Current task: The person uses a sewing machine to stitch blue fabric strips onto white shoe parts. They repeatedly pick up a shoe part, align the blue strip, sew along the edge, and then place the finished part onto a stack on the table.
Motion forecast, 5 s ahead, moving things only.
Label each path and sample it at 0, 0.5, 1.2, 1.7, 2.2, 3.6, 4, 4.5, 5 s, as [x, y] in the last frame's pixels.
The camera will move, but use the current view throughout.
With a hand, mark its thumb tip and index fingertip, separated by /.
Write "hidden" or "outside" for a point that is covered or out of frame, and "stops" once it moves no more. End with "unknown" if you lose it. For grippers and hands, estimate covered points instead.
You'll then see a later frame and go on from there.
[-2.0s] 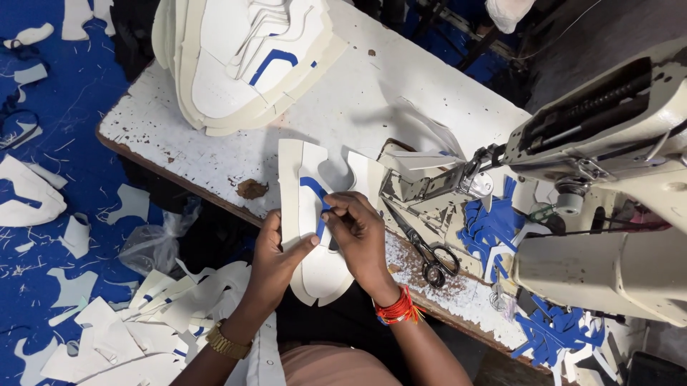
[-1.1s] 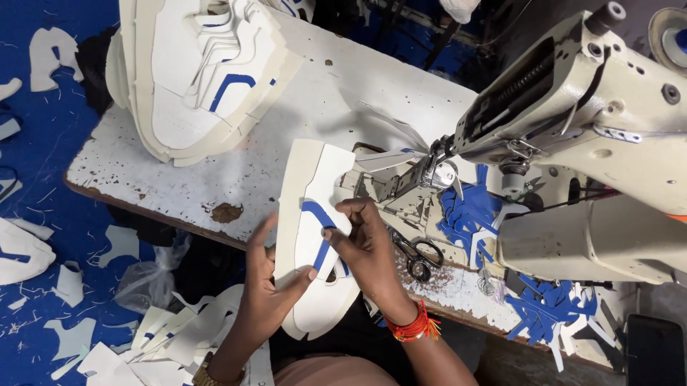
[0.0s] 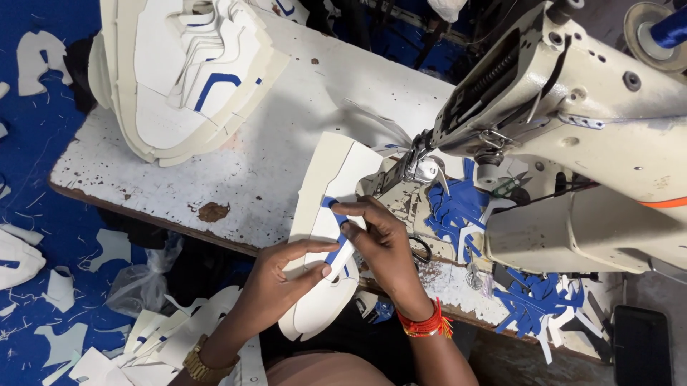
white shoe upper: [328, 238] [348, 248] [361, 212] [355, 196] [354, 184] [366, 205] [371, 191] [385, 199] [404, 203]
blue fabric strip: [342, 225] [367, 244] [387, 210] [382, 194] [379, 184] [392, 184] [393, 167] [395, 164] [397, 159]
left hand: [328, 269]/[337, 247] [338, 277]/[353, 260] [361, 212]/[377, 206] [357, 186]/[375, 184] [358, 169]/[375, 173] [374, 193]/[389, 183] [375, 176]/[389, 167] [389, 187]/[397, 170] [399, 194]/[407, 179]
right hand: [345, 229]/[335, 211] [372, 244]/[367, 225] [404, 211]/[410, 187] [399, 200]/[408, 172] [392, 196]/[410, 167] [400, 201]/[414, 167] [400, 199]/[413, 162] [422, 204]/[414, 164] [475, 212]/[467, 197]

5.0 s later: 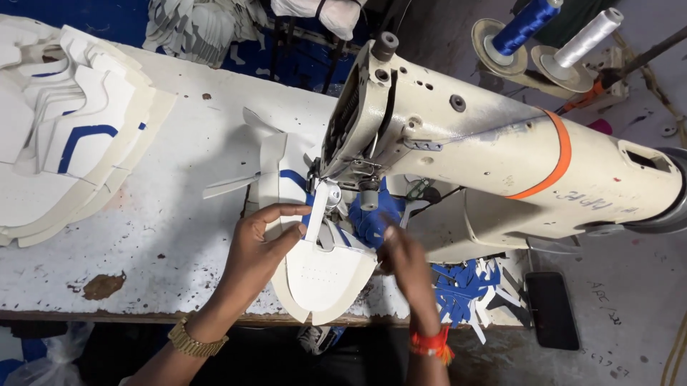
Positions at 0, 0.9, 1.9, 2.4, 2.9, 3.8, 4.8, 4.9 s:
white shoe upper: [317, 234] [324, 225] [327, 220] [328, 207] [328, 200] stops
blue fabric strip: [306, 189] [309, 190] [312, 183] [316, 165] [312, 165] [312, 165] [307, 171] [309, 176]
black metal scissors: hidden hidden hidden [310, 270] [310, 270] [267, 258] [319, 246] [307, 247]
white shoe upper: [245, 166] [245, 166] [245, 166] [245, 166] [245, 166] [209, 166] [43, 122] [43, 122]
left hand: [304, 229]/[311, 211] [310, 238]/[314, 211] [312, 227]/[313, 207] [316, 202]/[304, 194] [272, 187]/[262, 167] [264, 198]/[261, 186] [305, 141]/[316, 136] [315, 162]/[319, 163]
right hand: [389, 229]/[383, 214] [353, 256]/[380, 213] [352, 248]/[374, 210] [354, 218]/[382, 188] [364, 258]/[371, 239] [286, 290]/[292, 245] [339, 293]/[331, 262] [332, 278]/[328, 243]

